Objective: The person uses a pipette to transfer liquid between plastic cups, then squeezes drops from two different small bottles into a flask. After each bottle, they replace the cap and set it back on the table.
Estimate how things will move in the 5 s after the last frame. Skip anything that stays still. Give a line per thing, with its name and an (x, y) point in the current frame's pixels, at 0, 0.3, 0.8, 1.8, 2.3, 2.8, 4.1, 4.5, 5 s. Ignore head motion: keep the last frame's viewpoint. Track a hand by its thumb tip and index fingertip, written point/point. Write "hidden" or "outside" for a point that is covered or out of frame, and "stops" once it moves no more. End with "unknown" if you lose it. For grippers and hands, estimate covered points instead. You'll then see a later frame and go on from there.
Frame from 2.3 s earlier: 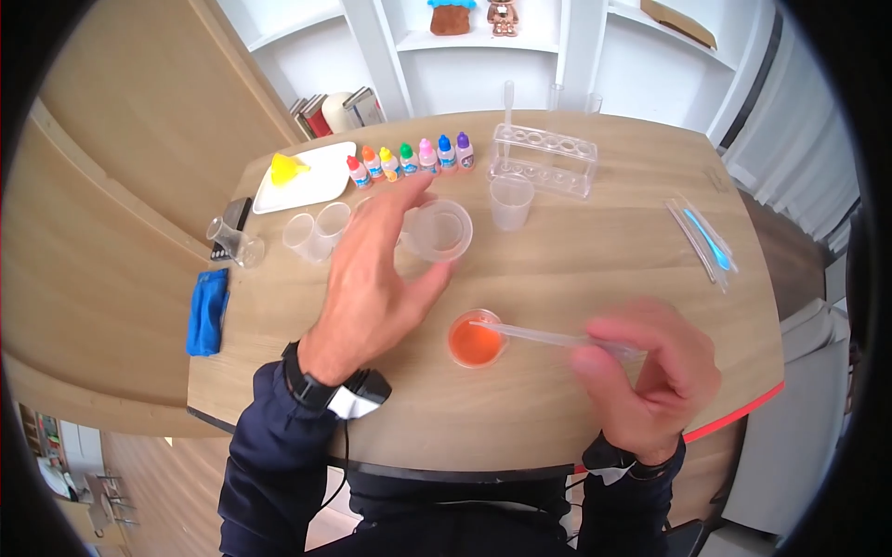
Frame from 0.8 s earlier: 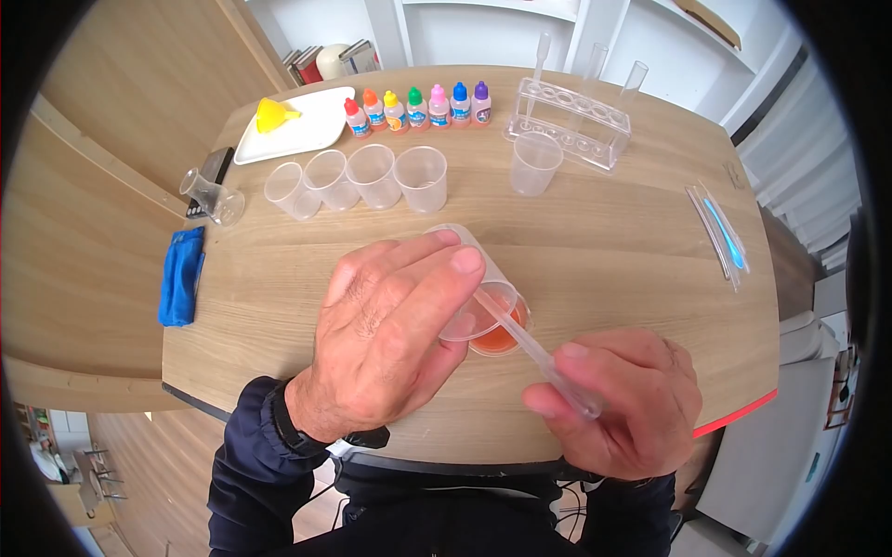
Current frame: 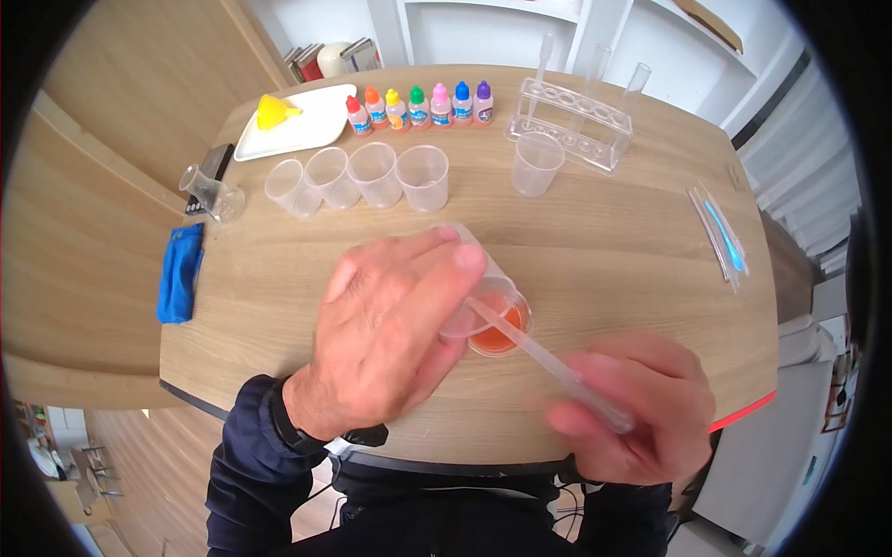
clear plastic pipette: (541, 356) (604, 347) (586, 350) (529, 334) (530, 343) (580, 351) (533, 344) (595, 355) (560, 341)
translucent plastic cup: (471, 281) (411, 238) (420, 244) (469, 289) (469, 287) (427, 254) (467, 289) (435, 263) (451, 280)
left hand: (443, 310)/(476, 244) (398, 268)/(401, 172) (404, 269)/(403, 175) (454, 318)/(483, 257) (451, 315)/(479, 250) (412, 278)/(415, 188) (448, 317)/(469, 253) (421, 285)/(422, 203) (435, 299)/(443, 225)
right hand: (529, 405)/(592, 363) (614, 395)/(671, 351) (626, 387)/(656, 347) (514, 366)/(558, 346) (506, 386)/(556, 349) (598, 379)/(638, 358) (513, 383)/(564, 349) (630, 392)/(670, 358) (572, 406)/(632, 361)

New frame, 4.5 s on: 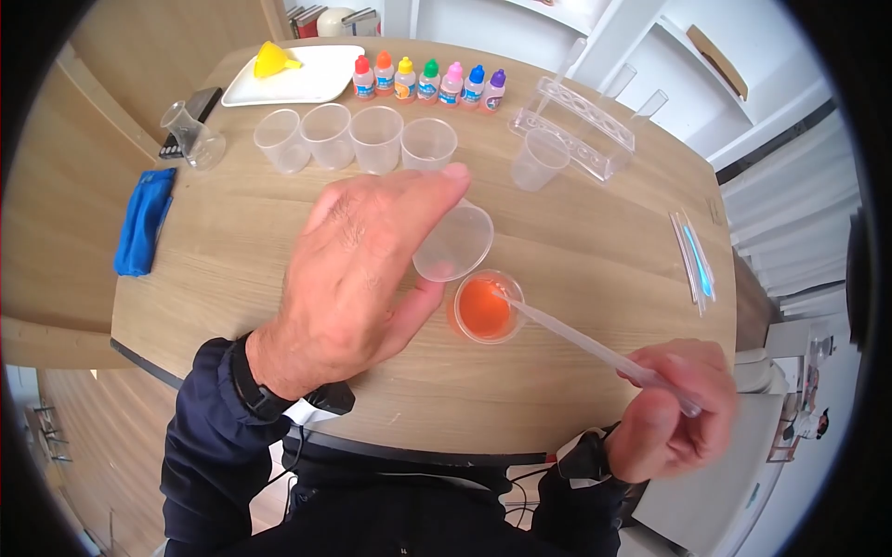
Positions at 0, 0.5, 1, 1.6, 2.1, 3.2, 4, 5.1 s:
clear plastic pipette: (602, 352) (575, 335) (541, 332) (624, 361) (602, 342) (584, 319) (612, 369) (597, 379)
translucent plastic cup: (450, 240) (464, 259) (477, 271) (447, 237) (440, 223) (437, 215) (488, 169) (481, 149)
left hand: (422, 261)/(461, 173) (434, 277)/(478, 201) (442, 296)/(504, 232) (422, 264)/(453, 160) (424, 256)/(446, 143) (428, 252)/(434, 142) (489, 201)/(506, 103) (491, 371)/(508, 228)
right hand: (633, 390)/(671, 362) (581, 400)/(642, 360) (517, 364)/(566, 343) (680, 422)/(694, 373) (618, 362)/(656, 346) (660, 333)/(643, 325) (670, 382)/(652, 372) (658, 385)/(639, 375)

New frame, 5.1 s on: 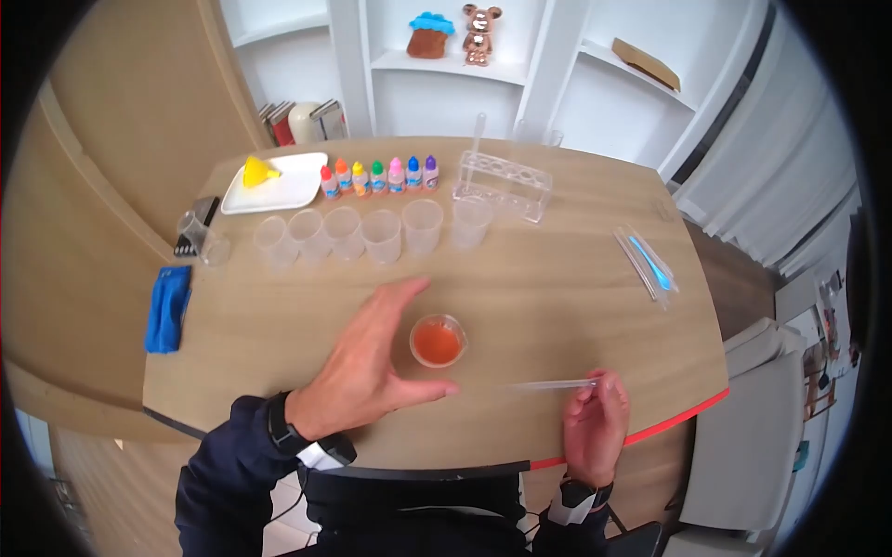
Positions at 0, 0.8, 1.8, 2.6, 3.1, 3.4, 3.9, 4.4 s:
small beaker of orange liquid: (438, 341) (380, 338) (318, 331) stops
clear conical flask: (205, 241) (205, 241) (205, 241) (205, 242) (300, 350) (435, 354) (445, 329) (443, 332)
left hand: (446, 385)/(428, 278) (388, 365)/(367, 284) (230, 286)/(191, 250) (212, 239)/(200, 234) (318, 388)/(289, 314) (444, 380)/(438, 329) (457, 351)/(446, 302) (313, 379)/(271, 350)

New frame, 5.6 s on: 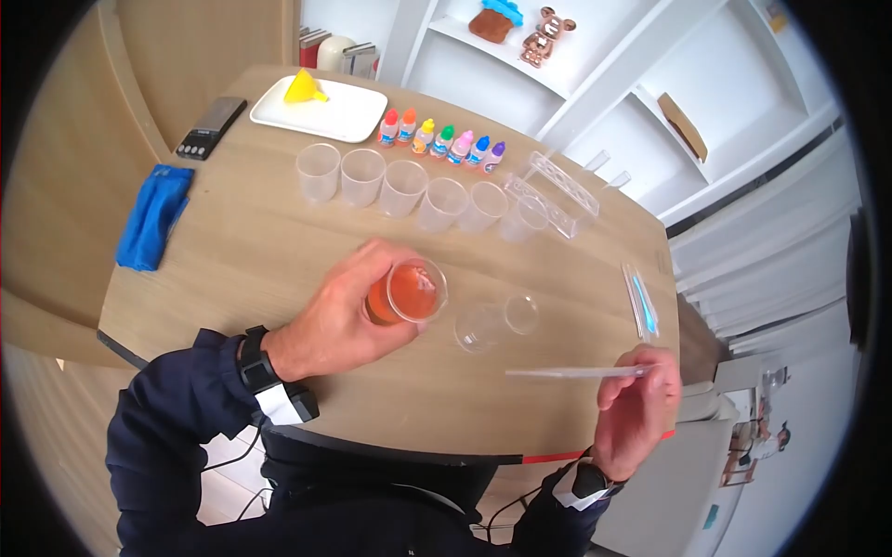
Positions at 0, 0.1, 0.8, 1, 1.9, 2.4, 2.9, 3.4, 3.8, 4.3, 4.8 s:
clear plastic pipette: (580, 372) (572, 337) (544, 280) (530, 289) (517, 302) (516, 299) (519, 299) (524, 299) (573, 305) (604, 314) (594, 315)
small beaker of orange liquid: (406, 292) (406, 297) (461, 290) (458, 290) (452, 299) stops
left hand: (414, 323)/(423, 267) (414, 328)/(421, 270) (467, 315)/(471, 254) (464, 313)/(469, 254) (435, 312)/(462, 254) (434, 311)/(461, 254) (436, 311)/(460, 253) (437, 311)/(457, 252) (445, 312)/(455, 253) (436, 311)/(455, 250) (436, 308)/(455, 250)
right hand: (661, 370)/(641, 355) (655, 346)/(642, 326) (560, 281)/(583, 264) (536, 293)/(554, 276) (520, 308)/(544, 297) (516, 309)/(541, 290) (518, 309)/(542, 290) (528, 310)/(553, 288) (620, 307)/(620, 292) (643, 308)/(645, 308) (633, 309)/(637, 315)

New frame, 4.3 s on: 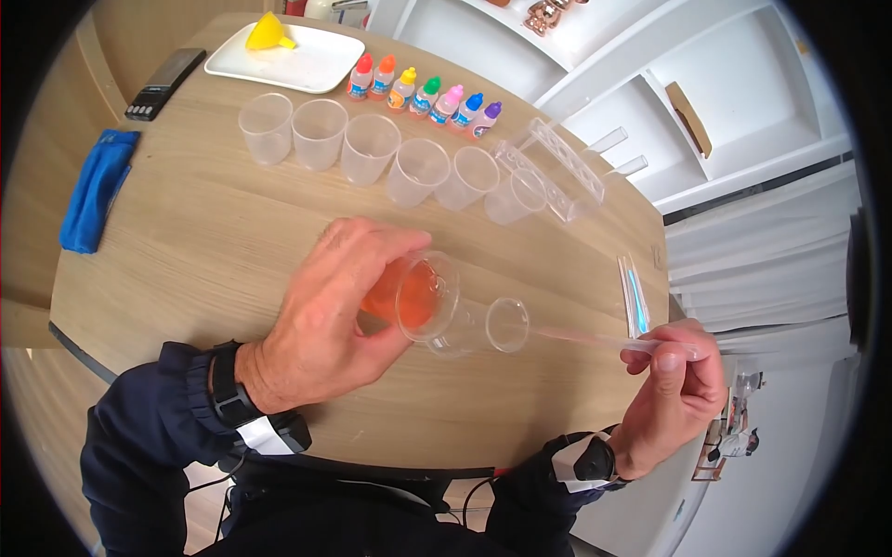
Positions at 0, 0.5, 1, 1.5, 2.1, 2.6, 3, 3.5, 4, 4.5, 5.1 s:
clear plastic pipette: (613, 341) (601, 340) (556, 341) (525, 332) (520, 325) (516, 324) (534, 328) (562, 336) (634, 347) (606, 344) (604, 347)
small beaker of orange liquid: (413, 295) (413, 295) (414, 303) (415, 305) (414, 305) (414, 305) (418, 314) (445, 318) stops
left hand: (397, 312)/(425, 239) (397, 310)/(424, 239) (396, 314)/(428, 246) (408, 322)/(426, 251) (409, 323)/(427, 249) (408, 323)/(426, 249) (408, 328)/(439, 256) (441, 339)/(475, 258) (433, 337)/(477, 253) (432, 337)/(479, 255) (437, 340)/(482, 259)
right hand: (666, 345)/(662, 338) (653, 344)/(652, 346) (632, 370)/(633, 351) (542, 342)/(571, 336) (536, 340)/(571, 316) (527, 341)/(566, 312) (566, 349)/(593, 318) (602, 354)/(619, 325) (706, 370)/(686, 340) (641, 345)/(648, 348) (659, 356)/(660, 348)

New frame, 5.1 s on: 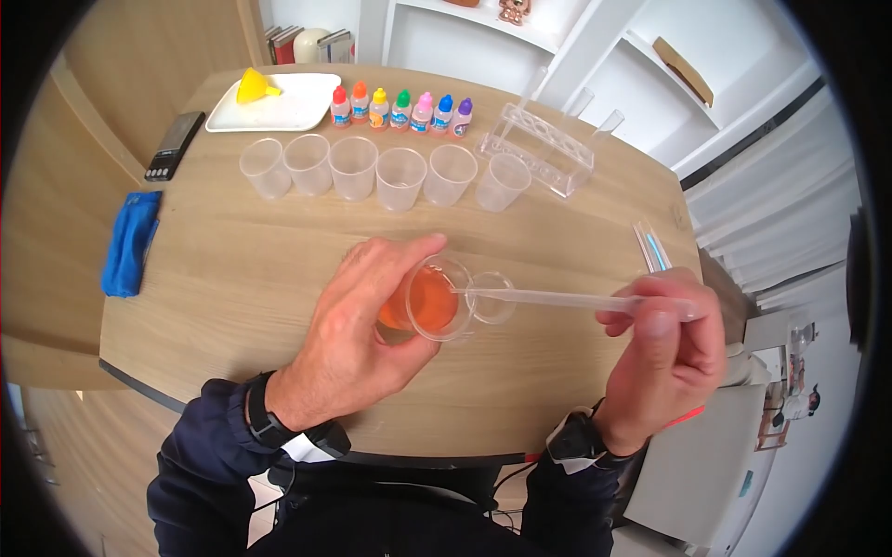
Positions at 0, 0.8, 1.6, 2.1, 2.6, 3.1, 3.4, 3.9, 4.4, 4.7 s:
clear plastic pipette: (574, 299) (517, 305) (569, 303) (589, 301) (567, 297) (581, 309) (541, 312) (516, 312) stops
right hand: (636, 298)/(643, 292) (511, 307)/(543, 289) (598, 311)/(623, 288) (622, 289)/(639, 290) (591, 288)/(614, 294) (644, 312)/(646, 302) (552, 312)/(585, 301) (526, 308)/(554, 301) (512, 307)/(551, 293) (507, 311)/(544, 293)

